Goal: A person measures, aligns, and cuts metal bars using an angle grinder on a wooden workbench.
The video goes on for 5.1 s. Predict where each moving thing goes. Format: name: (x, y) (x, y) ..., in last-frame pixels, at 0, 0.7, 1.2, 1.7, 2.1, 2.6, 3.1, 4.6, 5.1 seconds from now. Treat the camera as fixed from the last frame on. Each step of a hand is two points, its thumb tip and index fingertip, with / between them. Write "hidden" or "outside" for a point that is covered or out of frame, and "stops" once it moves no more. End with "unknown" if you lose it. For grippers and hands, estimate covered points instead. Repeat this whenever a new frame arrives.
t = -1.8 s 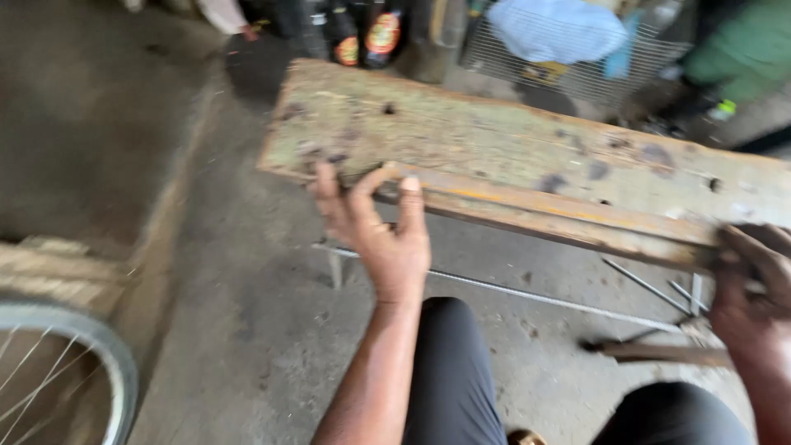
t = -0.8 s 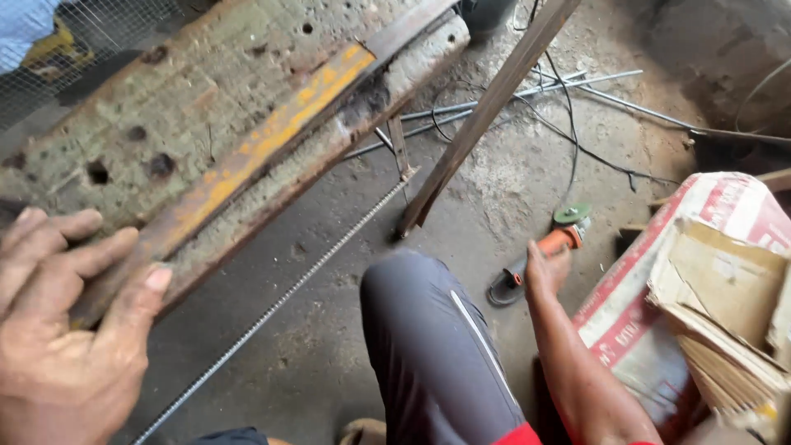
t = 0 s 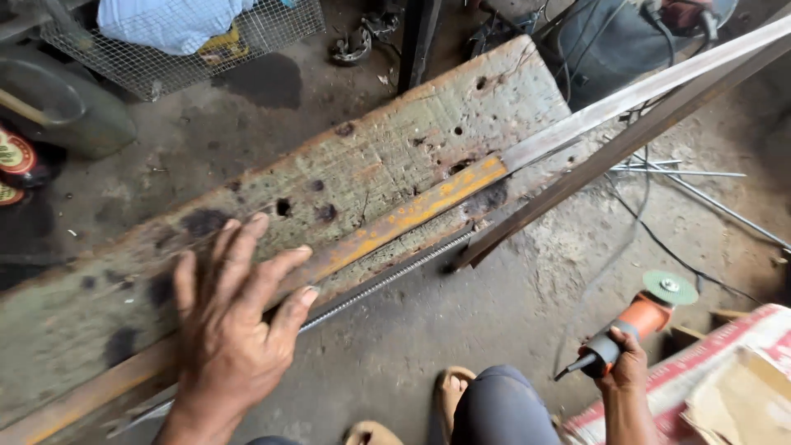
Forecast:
orange angle grinder: (634, 321) (442, 21) (343, 58) (379, 29) outside outside (689, 189) (634, 190) (726, 323)
rusty yellow flat bar: (253, 303) (193, 321) (162, 329) (167, 309) (143, 301) (144, 306) (194, 306) (199, 304) (181, 307)
left hand: (311, 296)/(302, 254) (294, 279)/(228, 209) (284, 242)/(228, 185) (354, 171)/(332, 145) (405, 214)/(336, 120) (418, 220)/(327, 103) (415, 205)/(392, 188) (408, 207)/(395, 182) (412, 209)/(385, 198)
right hand: (613, 330)/(610, 333) (411, 225)/(412, 154) (351, 208)/(369, 140) (379, 180)/(394, 141) (416, 75)/(436, 84) (384, 87)/(410, 88) (709, 301)/(735, 168) (669, 289)/(668, 154) (757, 433)/(778, 292)

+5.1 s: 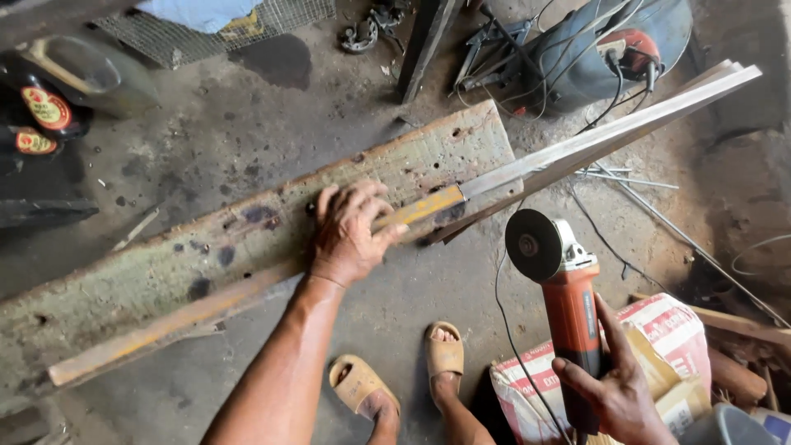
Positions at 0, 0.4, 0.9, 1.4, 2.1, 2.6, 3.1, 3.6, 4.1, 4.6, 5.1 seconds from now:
orange angle grinder: (569, 309) (598, 319) (561, 273) (549, 264) (548, 256) (545, 249) (543, 247) stops
rusty yellow flat bar: (266, 278) (228, 304) (241, 315) (239, 314) stops
left hand: (403, 227)/(387, 216) (357, 239)/(329, 231) (378, 266)/(332, 212) stops
right hand: (559, 362)/(595, 295) (590, 379)/(623, 309) (566, 335)/(587, 260) (555, 322)/(573, 246) (558, 312)/(574, 237) (556, 306)/(573, 231) (553, 307)/(571, 227) (551, 306)/(570, 227) (547, 302)/(567, 224) stops

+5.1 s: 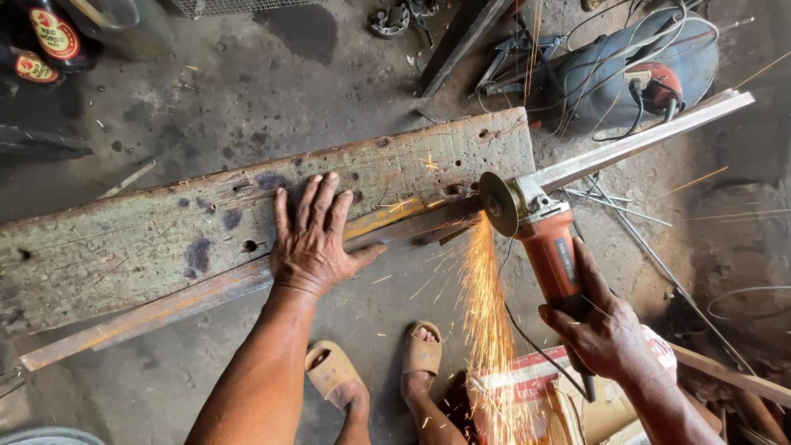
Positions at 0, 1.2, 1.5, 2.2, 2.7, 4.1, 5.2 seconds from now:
orange angle grinder: (550, 252) (700, 416) outside outside outside (631, 351) (554, 295)
rusty yellow flat bar: (231, 277) (324, 253) (353, 266) (86, 227) (63, 106) (274, 194) (274, 194)
short steel flat bar: hidden (417, 231) (421, 244) (140, 229) (117, 77) hidden hidden
left hand: (383, 248)/(347, 194) (380, 247)/(377, 235) (385, 274)/(383, 277) (255, 212)/(288, 209) (197, 87)/outside (529, 408)/(536, 369) (465, 238)/(446, 189)
right hand: (548, 310)/(581, 237) (648, 432)/(702, 392) outside/(679, 421) outside/(672, 431) outside/(673, 437) (564, 355)/(574, 341) (527, 278)/(530, 281)

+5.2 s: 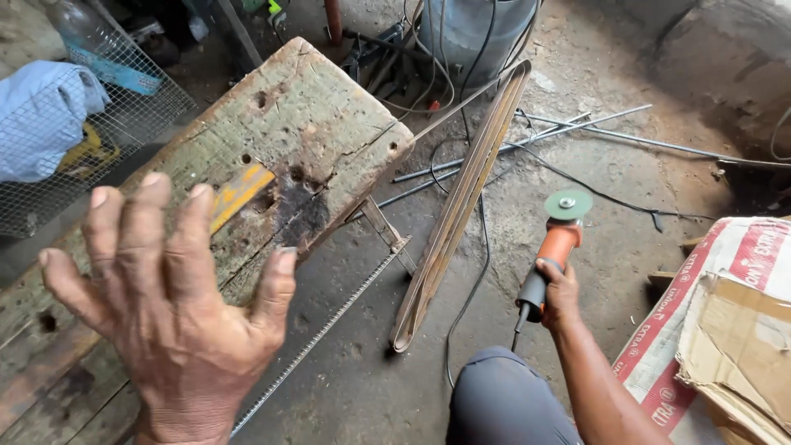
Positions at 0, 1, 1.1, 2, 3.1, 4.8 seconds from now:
orange angle grinder: (555, 251) (552, 267) (552, 268) (553, 261) stops
long folded steel strip: (463, 204) (463, 204) (463, 204) (457, 197) (561, 204) hidden
left hand: (291, 254)/(201, 195) (273, 227)/(208, 200) (271, 227)/(209, 202) (262, 222)/(201, 202) (489, 397)/(459, 297) unknown
right hand: (539, 260)/(548, 261) (543, 282)/(542, 291) (543, 282)/(541, 296) (441, 120)/(440, 123) (533, 223)/(520, 236) unknown

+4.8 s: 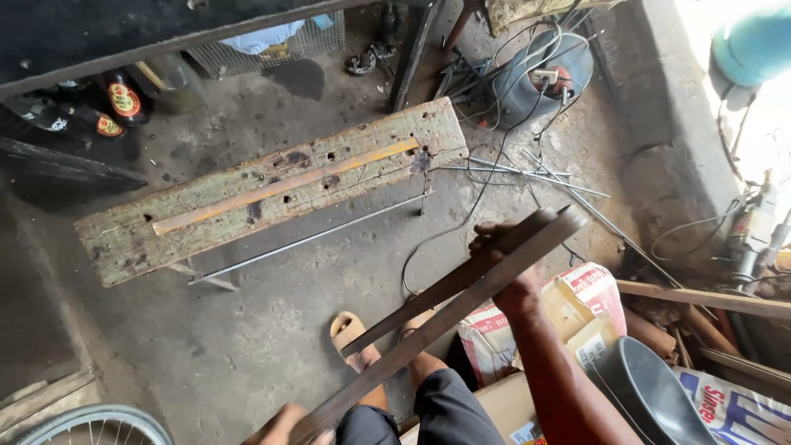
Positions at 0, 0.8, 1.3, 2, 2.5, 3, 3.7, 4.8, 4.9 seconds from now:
long folded steel strip: (463, 297) outside outside outside outside outside outside (55, 409) (101, 395)
left hand: (288, 430)/(302, 437) (214, 438)/(238, 395) (268, 350)/(267, 352) (271, 343)/(262, 344) (134, 414)/(129, 413) outside outside outside outside
right hand: (491, 256)/(492, 231) outside/(323, 423) (341, 430)/(328, 400) outside/(252, 417) outside (41, 443)/(100, 434) outside (49, 436)/outside (50, 440)/outside

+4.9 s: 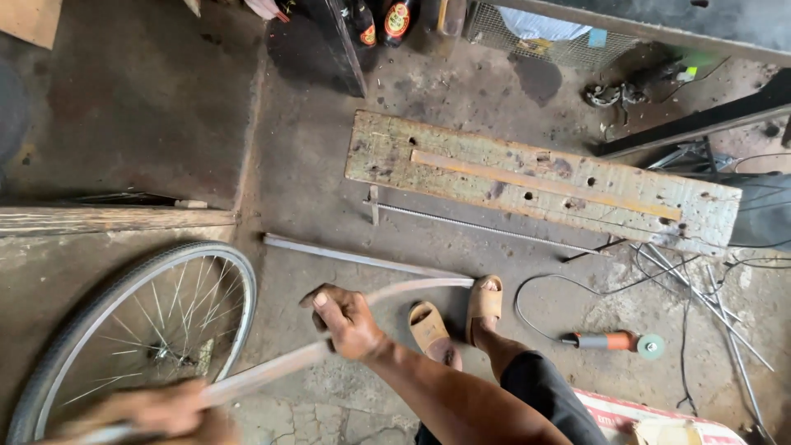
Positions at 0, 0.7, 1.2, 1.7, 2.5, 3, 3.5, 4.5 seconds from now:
long folded steel strip: (383, 292) (457, 342) (650, 372) (743, 273) (698, 224) (676, 245) (707, 240) (716, 233)
right hand: (332, 304)/(315, 317) (464, 344)/(467, 328) (646, 372)/(650, 360) (767, 298)/(763, 275) (711, 261)/(723, 234) (715, 262)/(721, 232) (734, 262)/(741, 250) (721, 238)/(721, 248)

